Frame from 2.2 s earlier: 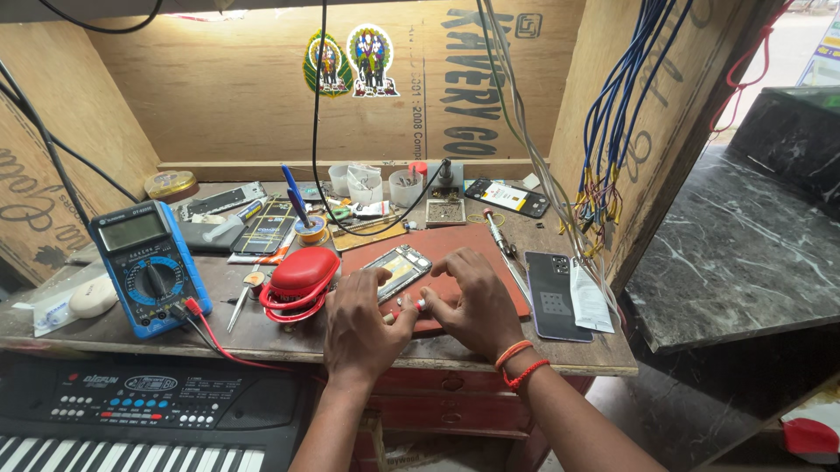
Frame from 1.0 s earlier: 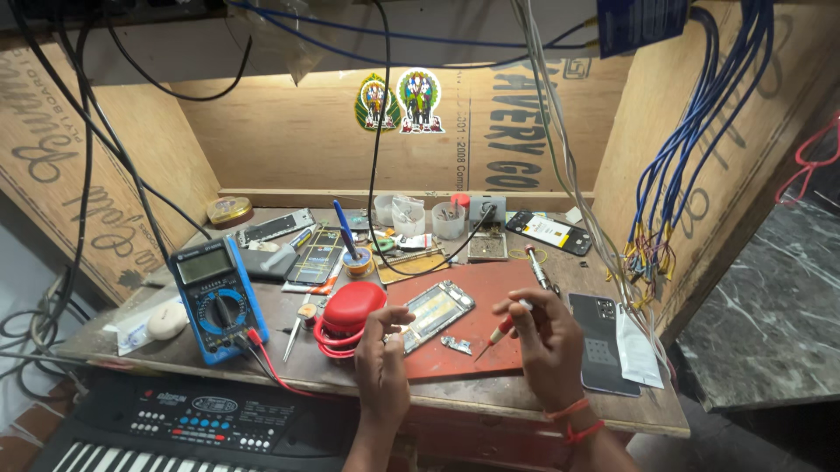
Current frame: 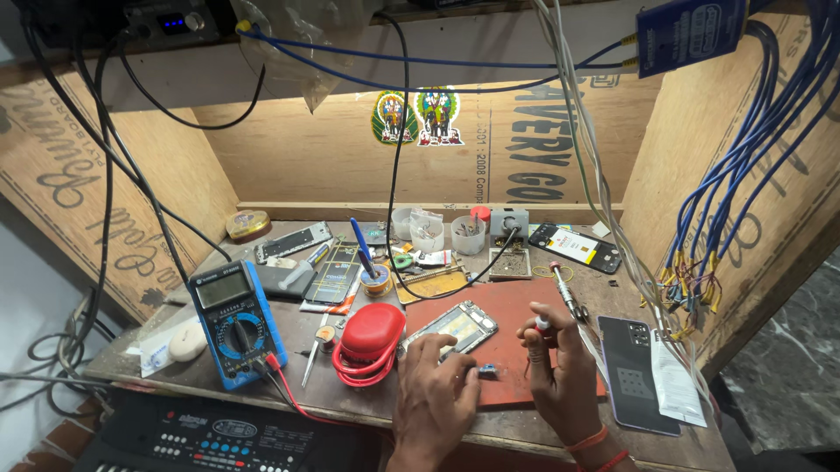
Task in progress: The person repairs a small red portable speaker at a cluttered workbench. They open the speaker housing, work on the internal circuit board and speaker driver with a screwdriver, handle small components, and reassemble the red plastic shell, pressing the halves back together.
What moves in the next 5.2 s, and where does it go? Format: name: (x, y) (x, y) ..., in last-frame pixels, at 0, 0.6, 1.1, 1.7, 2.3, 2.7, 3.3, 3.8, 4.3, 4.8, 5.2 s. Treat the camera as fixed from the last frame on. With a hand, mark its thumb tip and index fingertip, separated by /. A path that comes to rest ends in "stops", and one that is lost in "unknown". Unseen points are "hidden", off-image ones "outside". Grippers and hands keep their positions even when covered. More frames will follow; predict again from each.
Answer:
small red and cream screwdriver: (537, 334) (548, 323) hidden hidden hidden hidden hidden hidden hidden (494, 346) (566, 256)
opened silver phone chassis: (453, 330) (453, 330) (469, 321) (461, 334) (526, 301) (519, 308) (516, 306) (571, 244) (595, 253) (611, 274) (611, 274)
small phone circuit board: (483, 371) (484, 347) (472, 350) (457, 353) (455, 355) (454, 354) (460, 352) (461, 354) (465, 358) (467, 350) (546, 264)
left hand: (474, 374)/(469, 365) (472, 345)/(468, 345) (457, 336)/(457, 335) (436, 353)/(435, 350) (438, 356)/(438, 355) (439, 355)/(439, 353) (446, 353)/(444, 353) (447, 357)/(445, 359) (452, 359)/(449, 361) (456, 351)/(450, 355) (471, 360)/(449, 343)
right hand: (529, 332)/(534, 307) (542, 321)/(546, 300) (495, 328)/(477, 293) (490, 357)/(483, 320) (536, 319)/(541, 285) (527, 338)/(547, 302) (529, 336)/(548, 312) (550, 270)/(601, 224) (570, 275)/(609, 245) (482, 347)/(471, 330) (546, 256)/(546, 246)

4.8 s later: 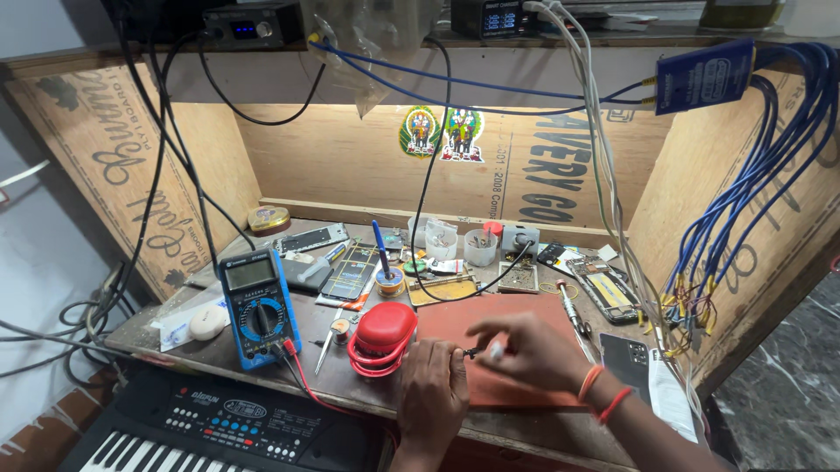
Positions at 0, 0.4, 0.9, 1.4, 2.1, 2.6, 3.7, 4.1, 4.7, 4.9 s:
small red and cream screwdriver: (495, 351) (568, 275) (589, 270) (515, 351) (534, 301) (544, 312) (504, 317) (505, 311) (518, 299) (530, 292)
small phone circuit board: (470, 351) (549, 281) hidden hidden hidden hidden hidden hidden hidden hidden
red speaker half with loop handle, driver and circuit board: (385, 330) (385, 330) (385, 330) (385, 330) (411, 328) (470, 344) (470, 330) (476, 320) (492, 295) (502, 293)
red speaker back shell: (377, 357) (377, 357) (377, 357) (377, 357) (405, 359) (455, 368) (450, 355) (454, 353) (464, 345) (463, 341)
left hand: (460, 350)/(454, 354) (473, 361)/(454, 343) (480, 365)/(458, 362) (434, 345)/(392, 315) (421, 356)/(393, 314) (466, 379)/(456, 319) (471, 374)/(432, 295) (474, 374)/(430, 288) (475, 370)/(428, 289) (473, 367)/(426, 290)
right hand: (484, 351)/(474, 335) (549, 274)/(550, 264) (580, 274)/(596, 257) (523, 327)/(521, 335) (550, 291)/(524, 299) (527, 301)/(516, 298) (479, 366)/(486, 308) (483, 350)/(491, 295) (509, 310)/(504, 287) (528, 297)/(512, 283)

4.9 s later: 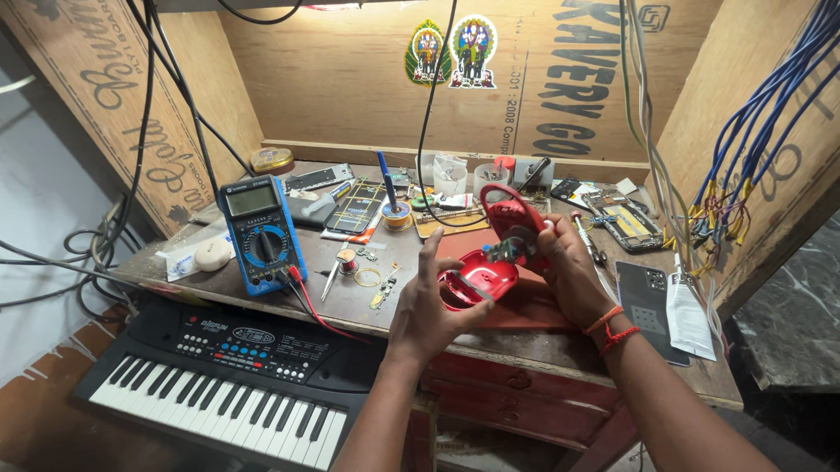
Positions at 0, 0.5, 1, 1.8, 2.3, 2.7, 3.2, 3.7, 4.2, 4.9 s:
red speaker half with loop handle, driver and circuit board: (517, 229) (547, 231) (558, 230) (523, 265) (511, 263) (517, 245) (517, 241) (519, 238) (525, 242) (519, 254)
red speaker back shell: (479, 279) (477, 274) (475, 275) (463, 274) (461, 278) (456, 267) stops
left hand: (489, 306)/(437, 229) (480, 306)/(436, 224) (478, 300)/(439, 230) (477, 292)/(456, 244) (477, 297)/(456, 247) (527, 299)/(479, 250) (509, 279)/(488, 256) (495, 277)/(487, 251) (511, 285)/(494, 249) (513, 292)/(499, 256)
right hand: (547, 230)/(527, 219) (591, 212)/(549, 215) (609, 218)/(558, 212) (561, 236)/(525, 239) (549, 235)/(520, 249) (558, 230)/(529, 232) (554, 234)/(527, 229) (533, 264)/(526, 227) (544, 274)/(525, 222) (552, 273)/(516, 221)

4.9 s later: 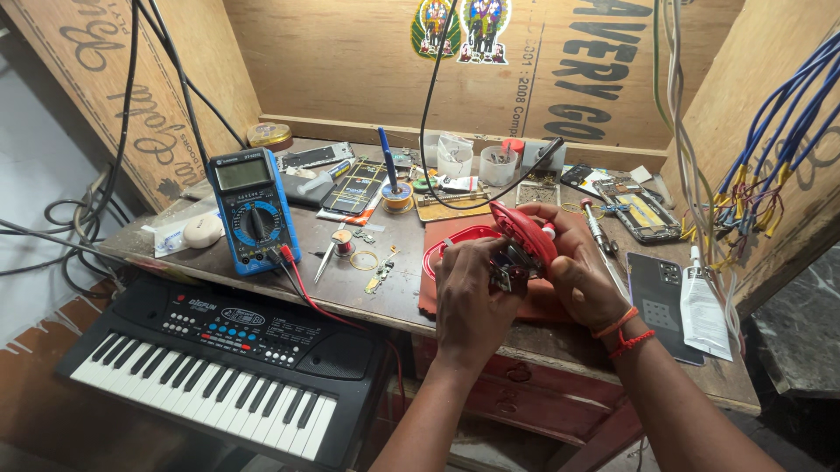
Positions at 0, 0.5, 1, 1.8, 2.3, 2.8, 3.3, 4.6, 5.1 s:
red speaker half with loop handle, driver and circuit board: (525, 240) (530, 245) (517, 234) (506, 227) (504, 228) (505, 228) (506, 231) (510, 235) (519, 233)
left hand: (516, 282)/(503, 242) (519, 281)/(505, 246) (526, 275)/(504, 234) (511, 266)/(490, 232) (519, 275)/(482, 230) (515, 275)/(479, 219) (501, 265)/(482, 220) (476, 251)/(472, 241) (484, 261)/(466, 235)
right hand: (560, 262)/(523, 207) (568, 271)/(525, 206) (559, 246)/(536, 198) (531, 268)/(522, 210) (551, 222)/(532, 214) (557, 216)/(539, 214) (557, 219)/(542, 214) (562, 220)/(546, 219) (571, 215)/(553, 217)

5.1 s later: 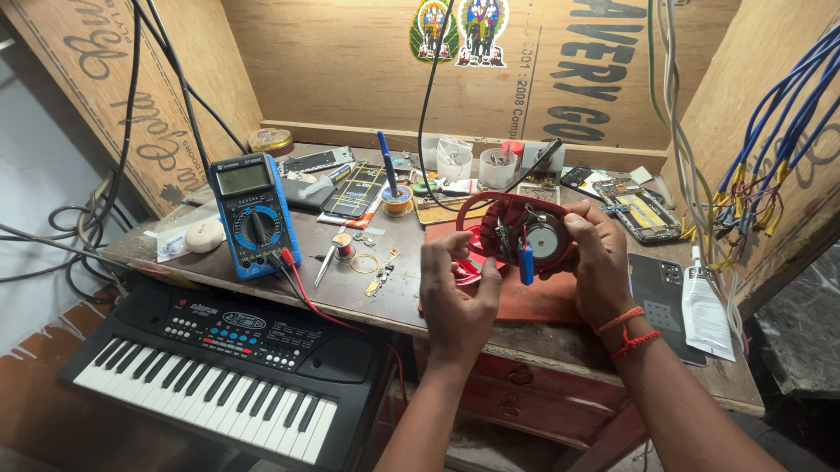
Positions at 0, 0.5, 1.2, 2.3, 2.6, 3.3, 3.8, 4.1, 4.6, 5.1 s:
small red and cream screwdriver: hidden hidden hidden (565, 234) (579, 231) (579, 215) (583, 213) (588, 213) (559, 219) (582, 211)
red speaker half with loop handle, driver and circuit board: (522, 235) (541, 231) (541, 235) (512, 250) (514, 252) (503, 252) (504, 250) (506, 251) (502, 251) (511, 247)
red speaker back shell: (467, 261) (469, 257) (470, 258) (445, 234) stops
left hand: (488, 263)/(469, 238) (478, 286)/(436, 238) (485, 299)/(438, 238) (504, 275)/(481, 210) (497, 263)/(480, 216) (486, 261)/(485, 231) (488, 262)/(486, 231) (492, 265)/(489, 230) (505, 270)/(469, 215) (505, 278)/(481, 210)
right hand: (574, 216)/(556, 218) (591, 212)/(573, 219) (591, 213)/(574, 221) (545, 226)/(544, 233) (551, 220)/(558, 220) (504, 268)/(531, 231) (523, 259)/(538, 234) (523, 260)/(535, 232) (505, 282)/(502, 229) (523, 266)/(530, 216)

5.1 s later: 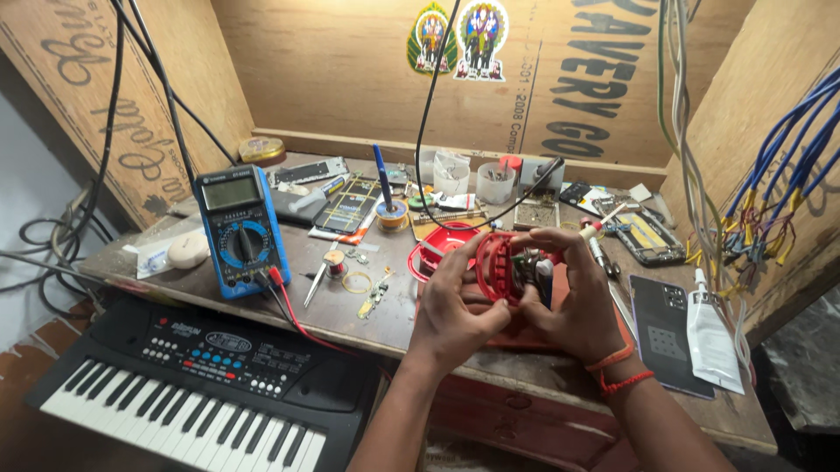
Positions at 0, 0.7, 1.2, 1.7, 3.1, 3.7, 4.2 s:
small red and cream screwdriver: (589, 232) (608, 251) (604, 254) (601, 257) (570, 232) stops
red speaker half with loop handle, driver and circuit board: (514, 267) (514, 289) (514, 285) (513, 281) (512, 267) stops
left hand: (508, 300)/(484, 228) (461, 280)/(474, 252) unknown
right hand: (526, 287)/(535, 236) (563, 285)/(560, 246) (524, 267)/(515, 238) (531, 282)/(533, 255) (507, 296)/(515, 242) (514, 295)/(526, 248) (514, 289)/(522, 245)

